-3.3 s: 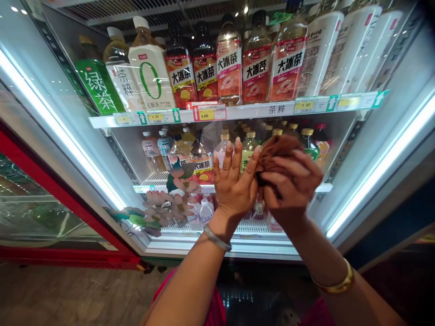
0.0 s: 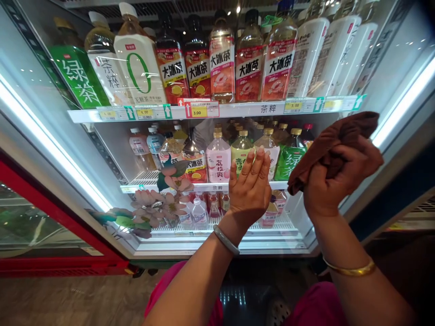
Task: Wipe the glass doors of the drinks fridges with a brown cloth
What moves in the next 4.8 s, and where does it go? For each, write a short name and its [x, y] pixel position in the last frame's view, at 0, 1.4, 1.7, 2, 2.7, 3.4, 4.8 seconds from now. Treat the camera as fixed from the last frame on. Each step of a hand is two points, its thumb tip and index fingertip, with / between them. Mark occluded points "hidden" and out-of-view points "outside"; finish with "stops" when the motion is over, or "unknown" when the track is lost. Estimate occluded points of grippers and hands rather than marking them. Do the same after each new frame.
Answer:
brown cloth: hidden [245, 143] [214, 172] [243, 157] [207, 178] [195, 166] [251, 157]
left hand: [265, 182]/[268, 155] [203, 175]/[199, 148] [193, 177]/[189, 152] [187, 178]/[181, 153] [186, 177]/[176, 154] [183, 176]/[169, 156] [190, 176]/[176, 155]

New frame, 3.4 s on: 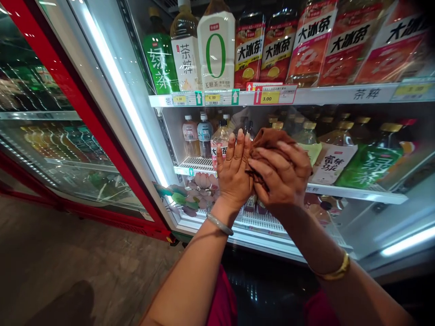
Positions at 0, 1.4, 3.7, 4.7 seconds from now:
brown cloth: [272, 152] [348, 149] [314, 156] hidden
left hand: [250, 163]/[249, 139] [256, 164]/[254, 139] [275, 170]/[274, 146] [276, 177]/[277, 159]
right hand: [256, 175]/[253, 161] [321, 169]/[334, 153] [293, 184]/[302, 173] unknown

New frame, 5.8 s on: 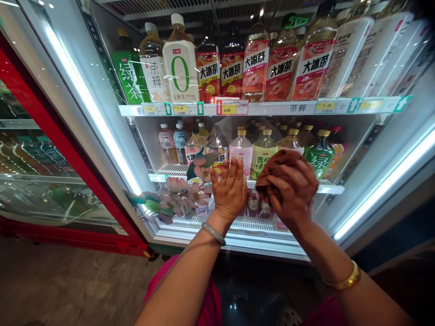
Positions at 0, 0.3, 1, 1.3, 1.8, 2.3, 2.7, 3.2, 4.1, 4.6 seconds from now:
brown cloth: [280, 169] [286, 188] [308, 173] [283, 178] [300, 167] [320, 171] [298, 181] [317, 168] [344, 179] [328, 181]
left hand: [242, 180]/[239, 162] [244, 179]/[243, 160] [262, 188]/[263, 166] [261, 188]/[263, 166] [269, 185]/[271, 164] [272, 183]/[273, 162] [278, 185]/[281, 164] [290, 190]/[295, 169] [301, 189]/[305, 167] [300, 191]/[305, 167]
right hand: [269, 187]/[271, 179] [276, 198]/[278, 194] [292, 186]/[296, 178] [268, 193]/[269, 188] [286, 185]/[289, 174] [303, 185]/[309, 177] [286, 195]/[286, 190] [302, 185]/[304, 177] [326, 190]/[334, 181] [317, 195]/[321, 187]

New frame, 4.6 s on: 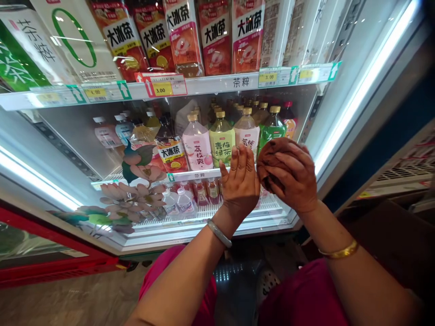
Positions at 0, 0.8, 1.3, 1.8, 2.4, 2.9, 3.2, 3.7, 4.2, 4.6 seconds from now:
brown cloth: [275, 160] [301, 147] [306, 158] [290, 161] [296, 164] [287, 163] [317, 156] [320, 163] [316, 164] [295, 177]
left hand: [253, 174]/[250, 150] [267, 175]/[266, 152] [266, 176]/[267, 152] [268, 177]/[268, 152] [271, 177]/[270, 151] [269, 178]/[269, 154] [270, 180]/[274, 156] [282, 189]/[288, 167] [277, 187]/[279, 163] [275, 187]/[277, 163]
right hand: [269, 175]/[269, 168] [289, 161]/[293, 148] [299, 165]/[298, 160] [285, 174]/[283, 163] [288, 175]/[290, 164] [280, 180]/[279, 169] [306, 167]/[314, 150] [309, 171]/[314, 157] [307, 176]/[311, 159] [290, 192]/[285, 176]

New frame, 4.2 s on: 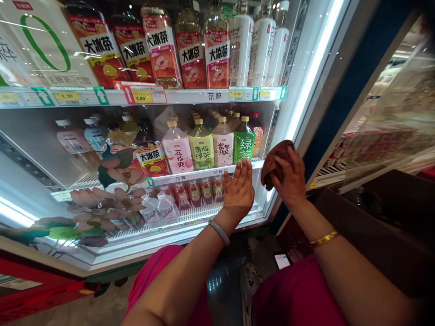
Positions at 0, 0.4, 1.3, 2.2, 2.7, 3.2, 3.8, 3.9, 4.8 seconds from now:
brown cloth: [276, 163] [262, 174] [257, 158] [188, 164] [169, 154] [121, 113] outside outside [69, 127]
left hand: [249, 184]/[249, 163] [247, 184]/[247, 163] [224, 186]/[223, 165] [174, 185]/[162, 163] [132, 177]/[111, 155] [90, 140]/[32, 97] outside outside [14, 128]/outside
right hand: [271, 173]/[272, 159] [259, 187]/[254, 174] [248, 171]/[251, 153] [184, 184]/[173, 174] [163, 175]/[153, 160] [118, 129]/[98, 107] [13, 107]/outside outside [80, 135]/[49, 125]

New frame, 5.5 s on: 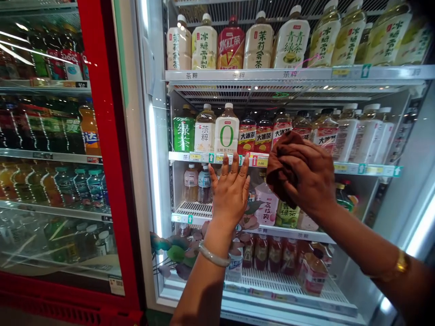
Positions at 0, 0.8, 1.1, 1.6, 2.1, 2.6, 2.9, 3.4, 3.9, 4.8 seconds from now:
brown cloth: [287, 165] [277, 174] [306, 178] [307, 201] [304, 203] [305, 180] [328, 182] [324, 207] [311, 209] [354, 192]
left hand: [245, 180]/[247, 157] [254, 179]/[259, 158] [260, 181]/[262, 159] [267, 184]/[274, 162] [275, 187]/[281, 163] [279, 189]/[283, 164] [285, 187]/[286, 163] [283, 187]/[286, 164] [283, 188]/[284, 165] [302, 196]/[310, 171]
right hand: [277, 174]/[279, 162] [272, 190]/[273, 177] [297, 186]/[300, 172] [302, 208]/[302, 195] [301, 211]/[300, 199] [294, 195]/[296, 177] [319, 190]/[324, 174] [319, 212]/[320, 200] [312, 218]/[309, 207] [344, 199]/[351, 183]

